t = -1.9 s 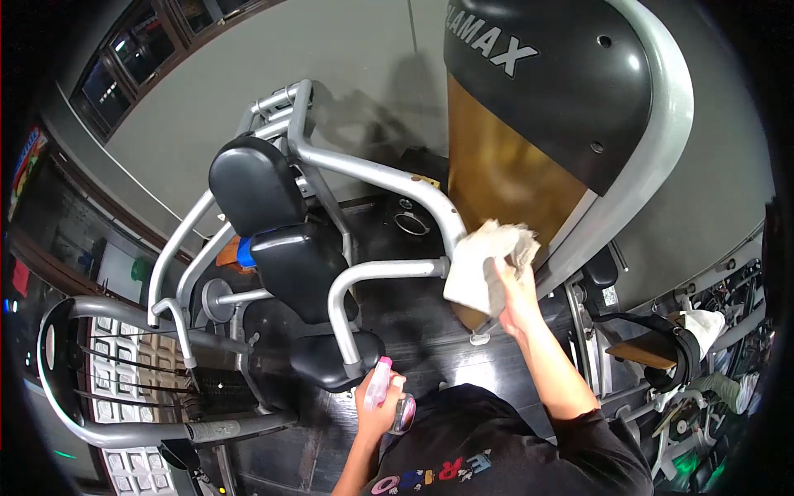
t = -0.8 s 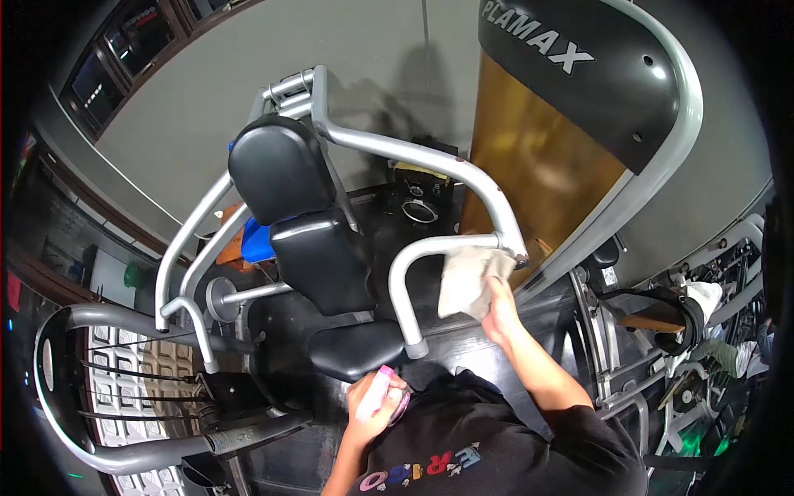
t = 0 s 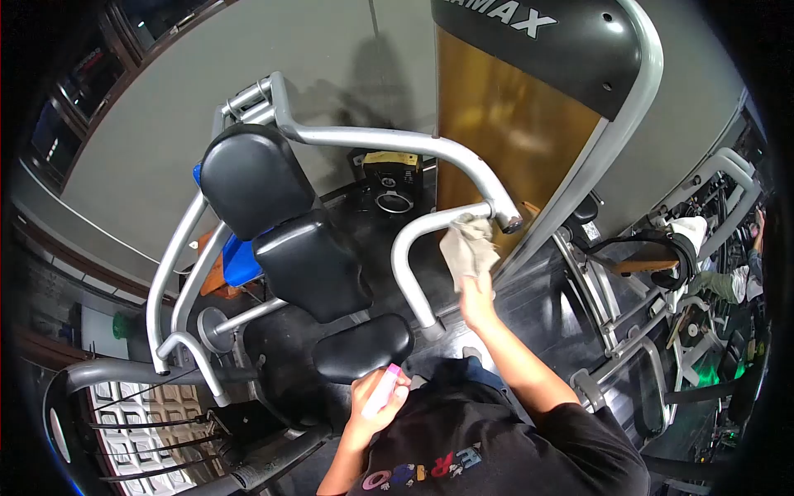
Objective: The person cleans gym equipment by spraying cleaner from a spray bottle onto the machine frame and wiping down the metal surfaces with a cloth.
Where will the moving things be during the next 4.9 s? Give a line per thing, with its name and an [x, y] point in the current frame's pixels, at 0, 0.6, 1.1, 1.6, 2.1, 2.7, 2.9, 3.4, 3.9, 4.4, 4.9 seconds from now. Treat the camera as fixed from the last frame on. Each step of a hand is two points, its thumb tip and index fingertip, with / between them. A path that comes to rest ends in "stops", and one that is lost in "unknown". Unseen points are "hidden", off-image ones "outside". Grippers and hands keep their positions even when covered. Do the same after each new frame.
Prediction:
beige cleaning cloth: [469, 252] [429, 349] [437, 305] [427, 309] [417, 337] [407, 350] [399, 365] [413, 376] [375, 419] [328, 385] [267, 350]
clear spray bottle with pink nozzle: [383, 392] [365, 412] [378, 402] [395, 382] [402, 375] [380, 390] [385, 402] [386, 430] [310, 450] [267, 438] [254, 417]
left hand: [406, 386]/[403, 381] [384, 409]/[381, 404] [394, 404]/[393, 390] [409, 385]/[407, 378] [416, 374]/[413, 370] [397, 384]/[393, 385] [398, 397]/[395, 395] [403, 425]/[399, 422] [322, 446]/[319, 441] [271, 434]/[274, 430] [265, 409]/[263, 406]
right hand: [455, 264]/[458, 234] [443, 353]/[431, 343] [453, 330]/[436, 300] [437, 302]/[424, 292] [419, 313]/[407, 328] [424, 352]/[414, 345] [421, 355]/[419, 349] [408, 371]/[409, 363] [372, 410]/[365, 406] [331, 368]/[320, 370] [273, 325]/[262, 337]

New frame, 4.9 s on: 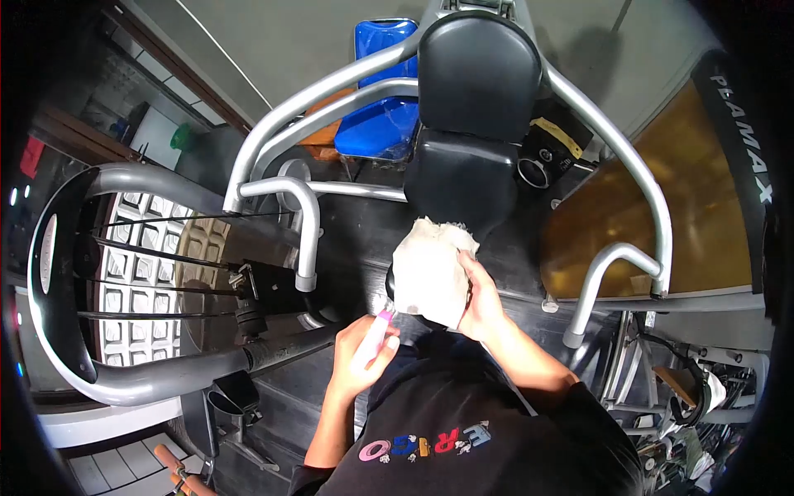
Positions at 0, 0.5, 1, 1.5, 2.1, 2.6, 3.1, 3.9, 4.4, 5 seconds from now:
beige cleaning cloth: [432, 270] [416, 220] [418, 254] [452, 275] [476, 267] [439, 296] [465, 272] [488, 232] [470, 225] [475, 264]
clear spray bottle with pink nozzle: [373, 341] [388, 294] [369, 268] [407, 281] [449, 318] [397, 292] [466, 330] [388, 287] [307, 125] [354, 91]
left hand: [396, 339]/[393, 333] [402, 288]/[403, 270] [382, 238]/[382, 219] [428, 288]/[425, 277] [456, 320]/[465, 303] [422, 283]/[420, 268] [474, 325]/[476, 316] [411, 286]/[411, 279] [324, 88]/[331, 74] [372, 55]/[376, 52]
right hand: [464, 251]/[429, 251] [458, 216]/[424, 201] [451, 249]/[429, 241] [465, 275]/[447, 262] [503, 271]/[475, 258] [507, 283]/[485, 287] [485, 276]/[454, 272] [511, 228]/[487, 216] [485, 217]/[477, 211] [485, 258]/[492, 251]

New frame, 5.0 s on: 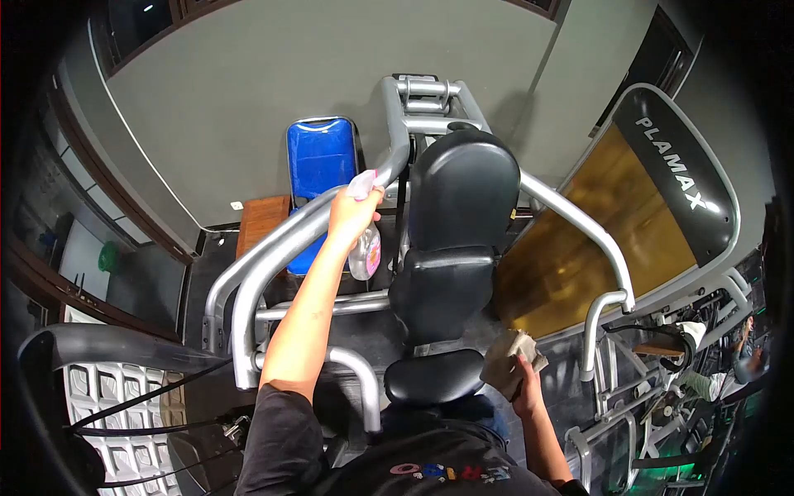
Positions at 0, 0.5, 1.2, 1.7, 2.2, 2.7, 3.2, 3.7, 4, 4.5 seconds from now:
beige cleaning cloth: [510, 362] [492, 316] [460, 273] [443, 215] [380, 144] [378, 169] [384, 131] [387, 149] [375, 167] [409, 111]
clear spray bottle with pink nozzle: [363, 232] [353, 228] [361, 214] [359, 214] [356, 206] [372, 207] [380, 212] [390, 214] [365, 200] [371, 207]
left hand: [381, 189]/[378, 183] [369, 194]/[365, 196] [376, 201]/[368, 202] [373, 204]/[366, 205] [366, 203]/[357, 206] [379, 209]/[368, 205] [385, 219]/[374, 207] [392, 221]/[383, 214] [377, 199]/[372, 197] [383, 210]/[376, 207]
right hand: [521, 356]/[515, 345] [500, 314]/[497, 301] [467, 265]/[465, 257] [451, 205]/[449, 199] [390, 151]/[386, 144] [386, 170]/[382, 162] [395, 134]/[384, 125] [388, 159]/[387, 148] [374, 195]/[378, 169] [418, 104]/[412, 101]

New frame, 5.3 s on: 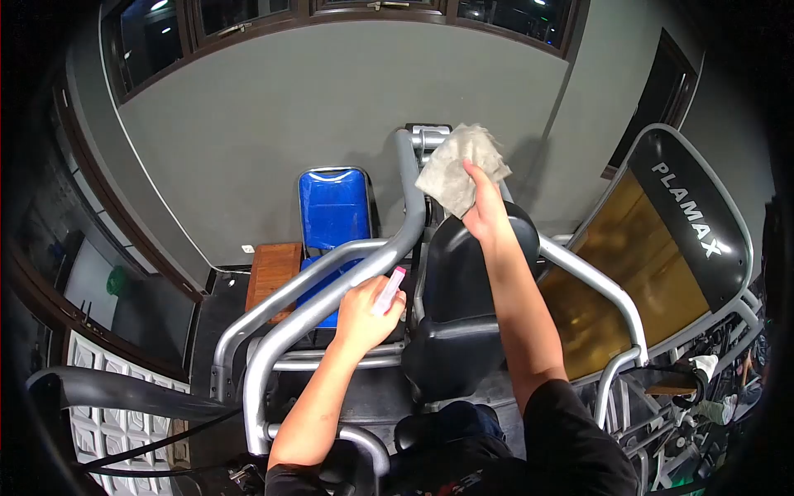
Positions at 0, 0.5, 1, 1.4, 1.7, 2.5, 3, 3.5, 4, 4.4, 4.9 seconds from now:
beige cleaning cloth: [460, 169] [407, 161] [396, 210] [407, 181] [408, 188] [396, 232] [408, 309] [427, 382] [432, 397] [425, 370] [415, 315]
clear spray bottle with pink nozzle: [388, 294] [382, 290] [378, 286] [382, 289] [383, 286] [373, 284] [373, 291] [353, 312] [334, 339] [350, 333] [360, 326]
left hand: [402, 295]/[392, 296] [395, 292]/[383, 294] [389, 287]/[378, 288] [388, 292]/[376, 287] [387, 292]/[373, 283] [385, 286]/[375, 285] [388, 286]/[379, 285] [373, 295]/[365, 280] [355, 312]/[351, 294] [367, 330]/[359, 327] [374, 328]/[366, 327]
right hand: [467, 159]/[459, 151] [419, 181]/[416, 166] [411, 211]/[404, 201] [421, 186]/[426, 175] [417, 195]/[413, 185] [403, 232]/[403, 224] [411, 311]/[401, 294] [432, 389]/[420, 372] [438, 401]/[428, 386] [430, 371]/[428, 352] [429, 314]/[419, 303]

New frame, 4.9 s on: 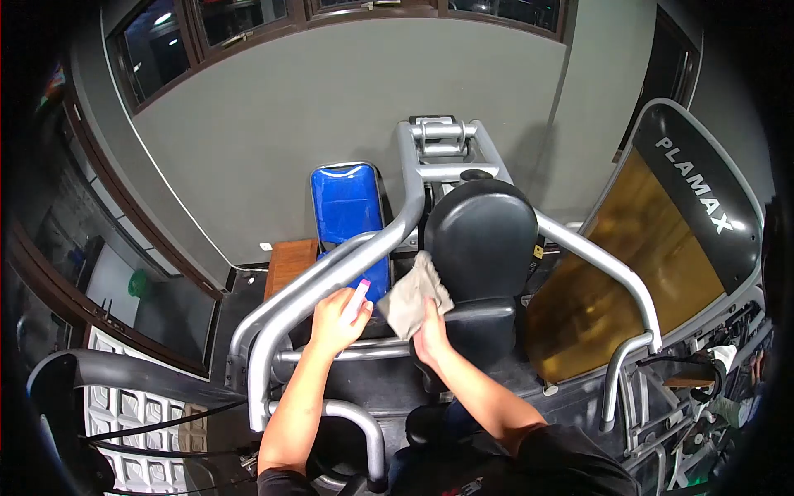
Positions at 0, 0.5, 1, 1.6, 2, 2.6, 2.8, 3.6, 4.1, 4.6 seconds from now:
beige cleaning cloth: [414, 296] [413, 137] [381, 237] [377, 249] [403, 269] [418, 222] [394, 267] [382, 243] [478, 322] [481, 350]
clear spray bottle with pink nozzle: [355, 304] [367, 307] [382, 317] [380, 319] [383, 321] [384, 331] [384, 334] [386, 329] [350, 315] [336, 319]
left hand: [369, 306]/[361, 305] [373, 313]/[366, 309] [381, 325]/[377, 318] [382, 328]/[378, 321] [383, 331]/[380, 325] [382, 339]/[378, 335] [379, 345]/[375, 340] [382, 339]/[380, 333] [364, 290]/[357, 282] [350, 295]/[343, 290]
right hand: [427, 294]/[418, 286] [415, 130]/[421, 128] [389, 260]/[367, 238] [391, 270]/[377, 244] [414, 257]/[406, 257] [416, 220]/[425, 211] [392, 259]/[399, 238] [387, 241]/[391, 230] [490, 308]/[482, 304] [493, 337]/[494, 327]

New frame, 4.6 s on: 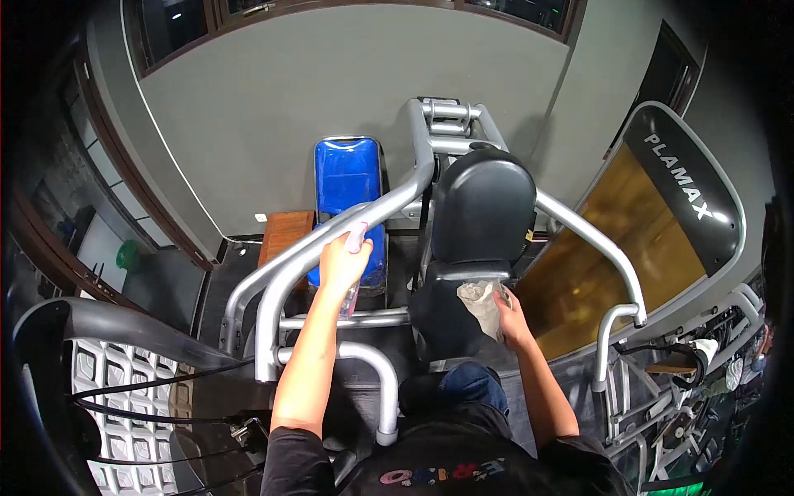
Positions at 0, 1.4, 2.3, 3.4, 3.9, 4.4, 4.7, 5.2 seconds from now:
beige cleaning cloth: [483, 306] [441, 188] [363, 220] [412, 267] [456, 301] [447, 306] [446, 308] [445, 312]
clear spray bottle with pink nozzle: [352, 264] [346, 258] [324, 258] [341, 267] [343, 266] [337, 268] [335, 269] [343, 273]
left hand: [368, 240]/[360, 237] [356, 257]/[348, 256] [332, 258]/[327, 256] [348, 273]/[346, 268] [347, 274]/[343, 270] [346, 267]/[339, 262] [345, 268]/[338, 262] [353, 269]/[347, 264]
right hand: [494, 293]/[494, 287] [453, 173]/[444, 167] [365, 245]/[349, 226] [426, 251]/[411, 250] [475, 288]/[457, 284] [463, 292]/[447, 287] unknown

